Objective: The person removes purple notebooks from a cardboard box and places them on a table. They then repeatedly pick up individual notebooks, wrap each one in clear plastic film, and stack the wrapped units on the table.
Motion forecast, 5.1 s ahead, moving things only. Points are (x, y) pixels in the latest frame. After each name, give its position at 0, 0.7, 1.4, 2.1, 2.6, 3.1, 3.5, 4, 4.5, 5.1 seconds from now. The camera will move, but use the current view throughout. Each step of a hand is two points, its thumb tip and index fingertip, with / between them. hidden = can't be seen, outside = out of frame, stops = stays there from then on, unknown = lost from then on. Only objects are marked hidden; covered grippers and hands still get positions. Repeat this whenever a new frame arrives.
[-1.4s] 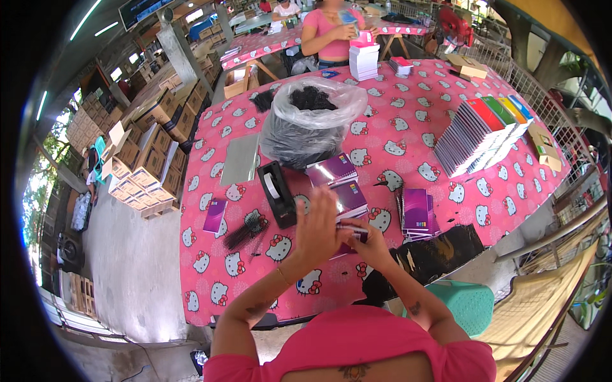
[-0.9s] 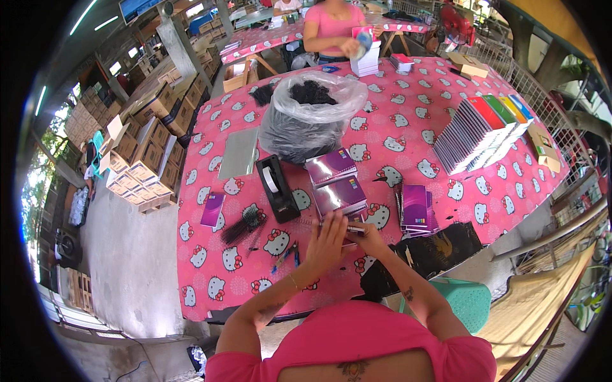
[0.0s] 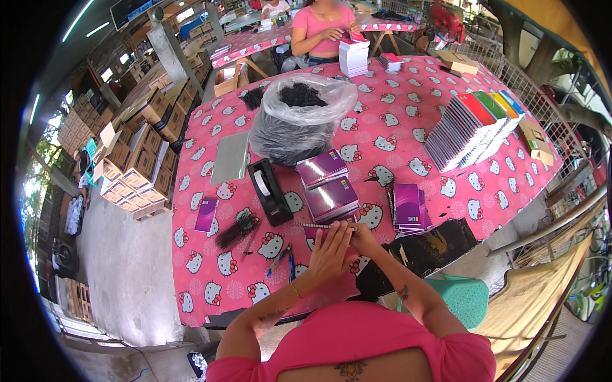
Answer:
purple notebook: (407, 203) (407, 203) (414, 206) (339, 232) (339, 227) (340, 227) (340, 227) stops
black spiral binding coil: hidden hidden hidden hidden (284, 232) (301, 226) (306, 224) hidden hidden hidden
left hand: (355, 247)/(347, 223) (346, 232)/(345, 227) (335, 250)/(340, 239) (256, 233)/(252, 232) (293, 238)/(291, 233) (305, 229)/(304, 227) (312, 229)/(308, 223) (327, 240)/(311, 213) (321, 230)/(318, 223) (317, 229)/(311, 225)
right hand: (342, 237)/(337, 228) (356, 229)/(355, 224) (418, 209)/(432, 188) (345, 235)/(344, 226) (348, 234)/(341, 225) stops

